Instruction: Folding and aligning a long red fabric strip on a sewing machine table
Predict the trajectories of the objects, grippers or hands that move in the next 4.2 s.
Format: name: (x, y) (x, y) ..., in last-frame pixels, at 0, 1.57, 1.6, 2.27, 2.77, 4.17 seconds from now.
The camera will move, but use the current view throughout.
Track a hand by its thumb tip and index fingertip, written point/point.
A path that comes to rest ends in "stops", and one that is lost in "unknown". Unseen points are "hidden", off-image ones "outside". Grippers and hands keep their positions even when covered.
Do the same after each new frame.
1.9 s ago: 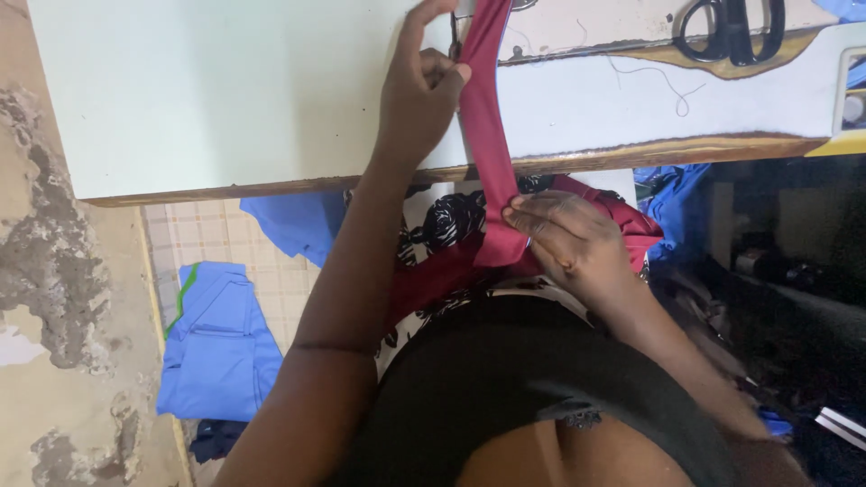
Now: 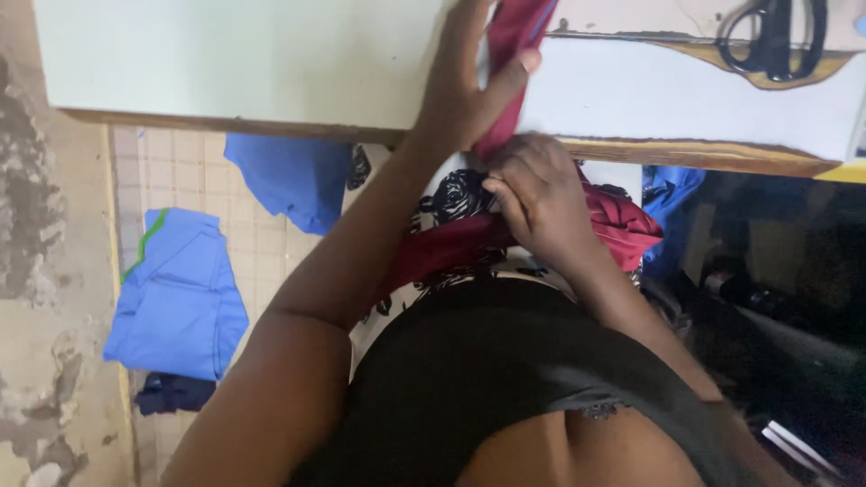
long red fabric strip with blue trim: (498, 133) (466, 210) (498, 202) (537, 130) (536, 187) (573, 168)
left hand: (530, 55)/outside (436, 288)/(462, 244) (441, 262)/(462, 219) (524, 172)/(522, 155) (511, 173)/(513, 168) (609, 201)/(596, 172)

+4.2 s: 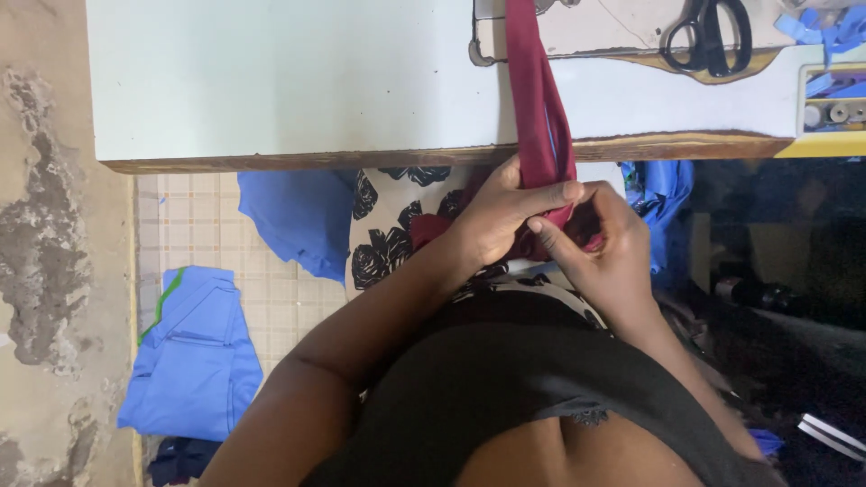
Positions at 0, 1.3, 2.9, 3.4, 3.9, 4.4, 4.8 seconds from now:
long red fabric strip with blue trim: (544, 169) (520, 176) (508, 131) (494, 152) (490, 197) (490, 184) (508, 196)
left hand: (580, 194)/(567, 172) (518, 97)/(508, 63) unknown
right hand: (535, 223)/(571, 216) (540, 188)/(529, 180) (533, 73)/(516, 58) (525, 58)/(514, 74) (493, 247)/(503, 235) (489, 216)/(491, 203) (518, 247)/(508, 243)

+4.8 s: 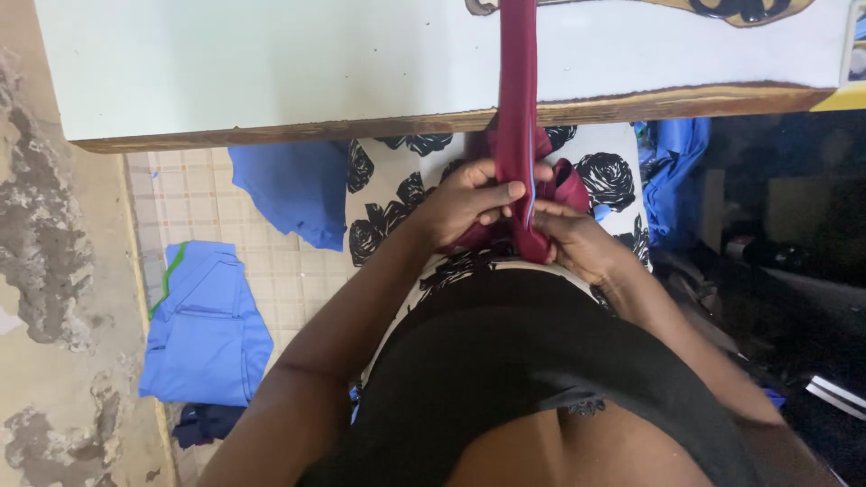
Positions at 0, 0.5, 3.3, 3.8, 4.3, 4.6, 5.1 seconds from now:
long red fabric strip with blue trim: (516, 162) (516, 149) (530, 147) (514, 144) (532, 159) (520, 159) (516, 158)
left hand: (531, 183)/(532, 178) (527, 182)/(520, 190) unknown
right hand: (526, 217)/(515, 213) (528, 176)/(518, 168) (499, 245)/(511, 242) (515, 166)/(518, 175) (539, 200)/(546, 196) (552, 214)/(558, 206) (533, 182)/(535, 150)

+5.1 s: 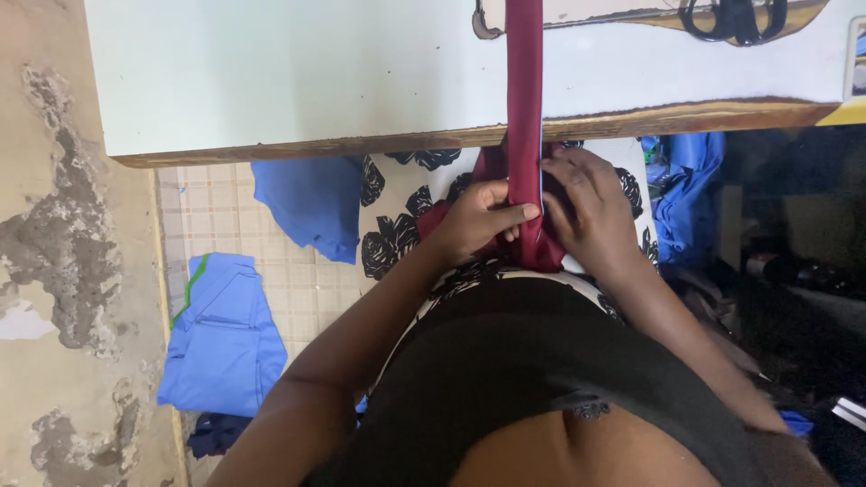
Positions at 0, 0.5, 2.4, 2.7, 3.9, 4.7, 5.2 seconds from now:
long red fabric strip with blue trim: (525, 169) (526, 161) hidden (520, 117) (537, 175) (526, 156) (522, 161)
left hand: (537, 212)/(538, 206) (504, 115)/(504, 137) unknown
right hand: (542, 192)/(543, 161) (545, 193)/(522, 178) (586, 134)/(583, 132) (509, 205)/(529, 204) (549, 235)/(537, 226) (535, 207)/(535, 173) (529, 251)/(526, 244)

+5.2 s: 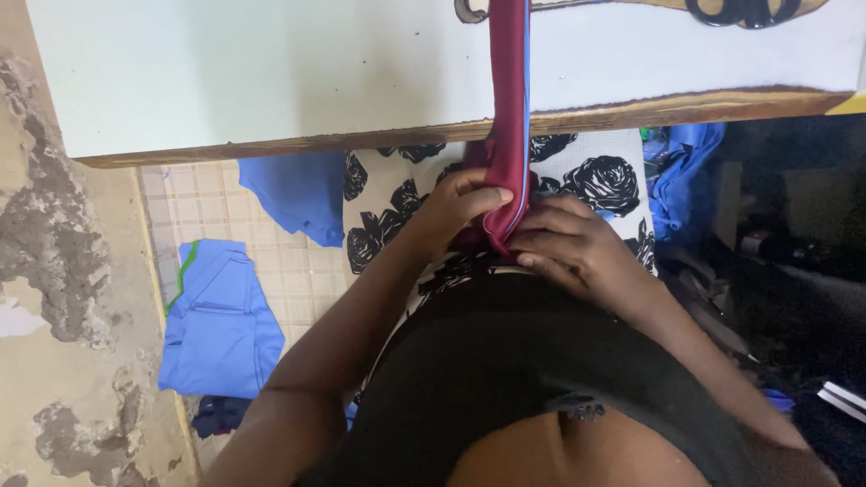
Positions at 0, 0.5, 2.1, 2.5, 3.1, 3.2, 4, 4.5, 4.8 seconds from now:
long red fabric strip with blue trim: (507, 160) (505, 175) (500, 151) (500, 138) (507, 148) (511, 150) (512, 162) (518, 165) (513, 159)
left hand: (513, 200)/(517, 193) (523, 240)/(518, 231) (531, 71)/(527, 2) unknown
right hand: (514, 258)/(511, 249) (523, 246)/(517, 233) (513, 198)/(499, 198) (514, 152)/(502, 140) (547, 160)/(541, 153) (535, 170)/(527, 151) (527, 182)/(536, 169) (554, 202)/(541, 200) (516, 219)/(501, 224)

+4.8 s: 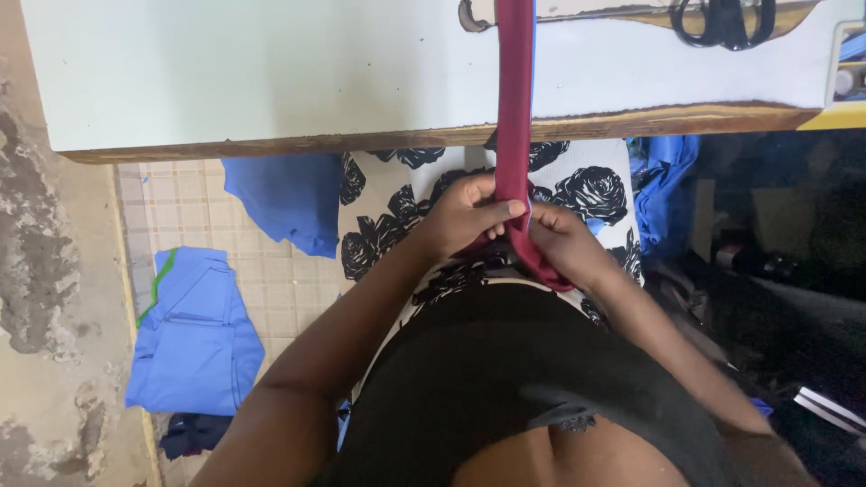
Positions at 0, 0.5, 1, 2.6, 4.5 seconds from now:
long red fabric strip with blue trim: (513, 165) (514, 153) (506, 151) (503, 139) (522, 132)
left hand: (524, 208)/(527, 199) (526, 204)/(504, 222) (514, 17)/(513, 28) (529, 23)/outside (457, 14)/outside
right hand: (515, 224)/(500, 229) (523, 191)/(510, 178) (519, 204)/(504, 185) (523, 145)/(504, 131) (510, 128)/(526, 130)

